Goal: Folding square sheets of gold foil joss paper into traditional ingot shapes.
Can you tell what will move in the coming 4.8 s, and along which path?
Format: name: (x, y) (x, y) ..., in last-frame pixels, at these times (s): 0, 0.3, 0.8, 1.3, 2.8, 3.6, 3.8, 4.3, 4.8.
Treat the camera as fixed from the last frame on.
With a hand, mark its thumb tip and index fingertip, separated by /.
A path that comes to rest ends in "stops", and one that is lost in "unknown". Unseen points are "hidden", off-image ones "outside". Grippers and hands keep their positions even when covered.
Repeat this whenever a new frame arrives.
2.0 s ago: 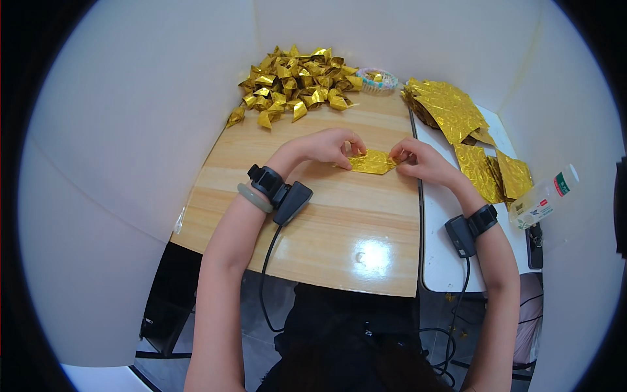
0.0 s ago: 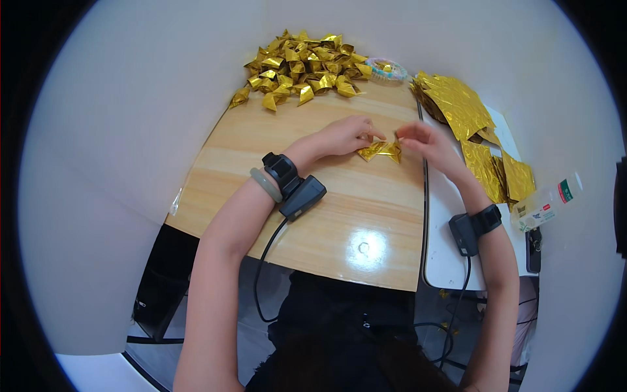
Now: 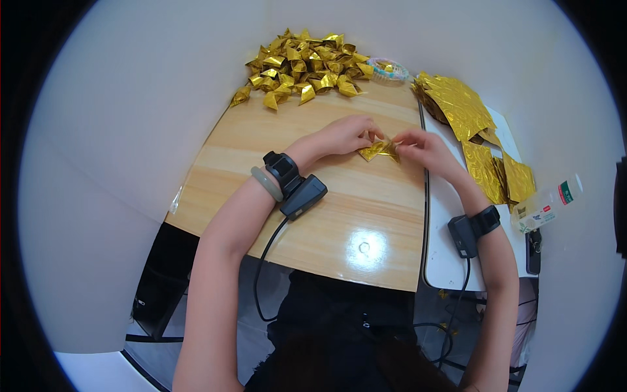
gold foil paper ingot: (379, 149) (380, 147) (375, 142) (380, 149) (382, 150) (378, 153) (383, 150) (395, 138) (390, 130)
left hand: (369, 143)/(385, 139) (375, 158)/(376, 143) (365, 138)/(371, 130) (374, 147)/(376, 142) (374, 164)/(369, 150) (375, 151)/(373, 145) (376, 155)/(378, 145) (397, 145)/(394, 139) (384, 117)/(384, 122)
right hand: (402, 147)/(399, 141) (396, 159)/(392, 143) (400, 155)/(396, 145) (397, 151)/(397, 141) (394, 152)/(390, 140) (393, 159)/(390, 149) (392, 151)/(397, 145) (400, 134)/(401, 147) (393, 140)/(388, 140)

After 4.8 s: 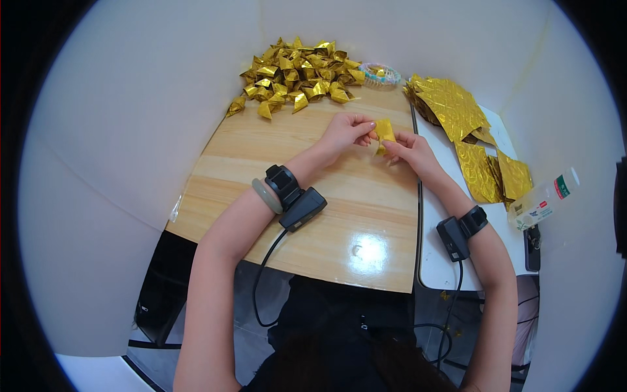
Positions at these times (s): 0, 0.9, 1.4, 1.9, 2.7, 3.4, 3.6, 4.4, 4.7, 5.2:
left hand: (377, 122)/(378, 126) (376, 121)/(378, 117) (388, 133)/(388, 130) (386, 137)/(383, 140) (386, 140)/(385, 142) (378, 137)/(392, 124) (380, 139)/(396, 126) (377, 125)/(375, 117) (378, 127)/(380, 120) (384, 131)/(387, 124)
right hand: (386, 144)/(382, 144) (396, 135)/(388, 138) (390, 140)/(387, 122) (390, 143)/(384, 136) (392, 144)/(391, 125) (403, 132)/(395, 122) (402, 131)/(396, 119) (404, 130)/(394, 121) (401, 131)/(387, 127) (402, 132)/(388, 132)

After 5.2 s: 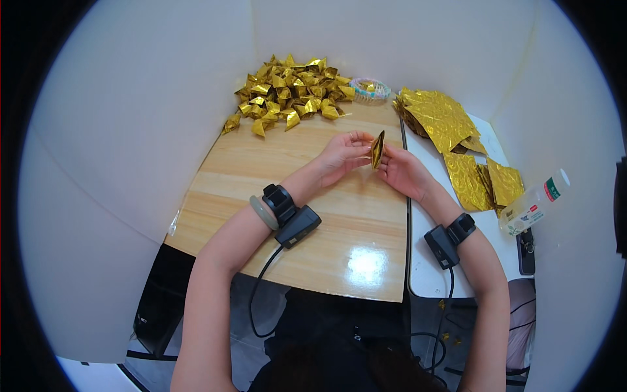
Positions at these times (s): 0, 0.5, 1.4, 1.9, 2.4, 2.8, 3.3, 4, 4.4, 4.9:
gold foil paper ingot: (377, 151) (376, 149) (379, 138) (376, 145) (384, 150) (385, 165) (386, 171) (362, 156) (367, 160) (368, 161)
left hand: (370, 146)/(373, 139) (369, 138)/(371, 137) (379, 137)/(377, 136) (371, 138)/(374, 133) (377, 143)/(380, 137) (382, 161)/(384, 153) (383, 162)/(384, 157) (353, 147)/(348, 150) (355, 148)/(362, 141) (350, 159)/(361, 156)
right hand: (388, 146)/(374, 147) (389, 145)/(374, 144) (395, 140)/(376, 138) (391, 142)/(374, 139) (393, 140)/(383, 143) (385, 151)/(376, 151) (379, 159)/(370, 156) (379, 154)/(376, 137) (390, 161)/(382, 149) (393, 163)/(383, 156)

